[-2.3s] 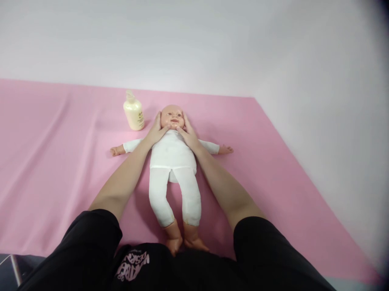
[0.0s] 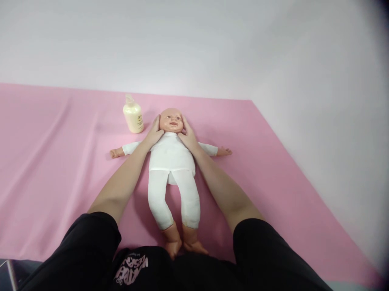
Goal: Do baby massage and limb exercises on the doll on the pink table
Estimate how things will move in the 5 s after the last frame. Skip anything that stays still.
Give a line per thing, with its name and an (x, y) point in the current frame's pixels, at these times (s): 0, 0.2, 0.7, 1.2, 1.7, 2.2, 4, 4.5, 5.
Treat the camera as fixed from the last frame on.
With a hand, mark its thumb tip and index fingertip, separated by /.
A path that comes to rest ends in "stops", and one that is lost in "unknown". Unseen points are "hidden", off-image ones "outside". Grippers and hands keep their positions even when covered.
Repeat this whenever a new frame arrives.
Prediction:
left hand: (164, 131)/(159, 114) (166, 132)/(159, 114) (163, 132)/(159, 115) (162, 132)/(160, 114) (165, 132)/(159, 114) (166, 125)/(160, 114) (210, 157)/(213, 125) (192, 155)/(195, 141) (186, 149)/(188, 140)

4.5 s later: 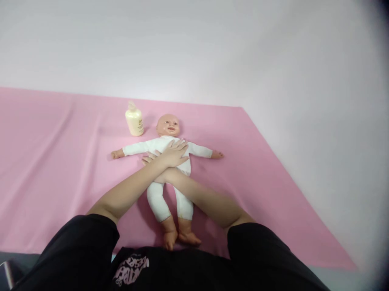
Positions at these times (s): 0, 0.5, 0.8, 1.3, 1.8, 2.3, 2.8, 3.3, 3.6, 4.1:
left hand: (189, 157)/(192, 144) (183, 151)/(186, 143) (178, 149)/(183, 144) (171, 151)/(172, 140) (176, 165)/(183, 156) (164, 151)/(169, 146) (169, 156)/(175, 148) (173, 168)/(179, 164) (171, 160)/(177, 158) (168, 152)/(170, 143)

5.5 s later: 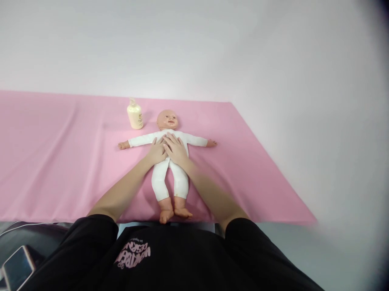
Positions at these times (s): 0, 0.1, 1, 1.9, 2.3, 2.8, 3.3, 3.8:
left hand: (169, 150)/(172, 140) (169, 149)/(172, 140) (152, 139)/(152, 134) (162, 142)/(165, 135) (161, 141)/(163, 134) (161, 142)/(164, 134) (180, 158)/(177, 146) (192, 172)/(198, 173)
right hand: (165, 145)/(163, 137) (166, 142)/(164, 135) (176, 140)/(178, 134) (165, 147)/(167, 137) (156, 190)/(148, 183) (159, 149)/(157, 139) (176, 135)/(175, 128) (176, 138)/(177, 131)

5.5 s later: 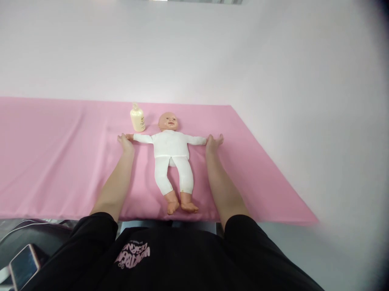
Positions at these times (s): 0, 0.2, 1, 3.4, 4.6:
left hand: (122, 134)/(122, 130) (125, 134)/(130, 131) (151, 137)/(146, 127) (152, 134)/(143, 123) (141, 128)/(136, 123)
right hand: (211, 135)/(220, 134) (212, 134)/(213, 130) (192, 136)/(197, 126) (193, 133)/(203, 122) (199, 132)/(210, 123)

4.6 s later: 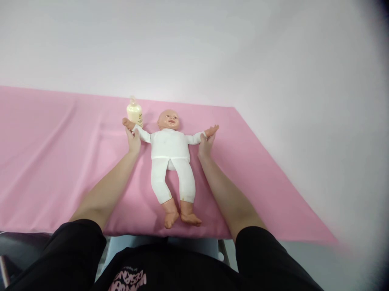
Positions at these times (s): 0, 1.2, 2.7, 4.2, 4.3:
left hand: (138, 126)/(133, 120) (132, 126)/(125, 120) (135, 127)/(129, 122) (139, 127)/(134, 121) (142, 128)/(137, 121)

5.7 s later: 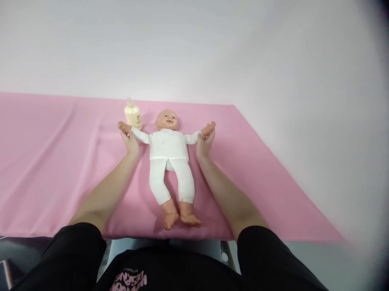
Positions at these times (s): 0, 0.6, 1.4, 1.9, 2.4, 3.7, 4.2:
right hand: (199, 134)/(212, 124) (184, 139)/(180, 129) (202, 134)/(213, 123) (184, 139)/(179, 131) (202, 136)/(212, 129) (197, 133)/(208, 123) (198, 134)/(210, 123)

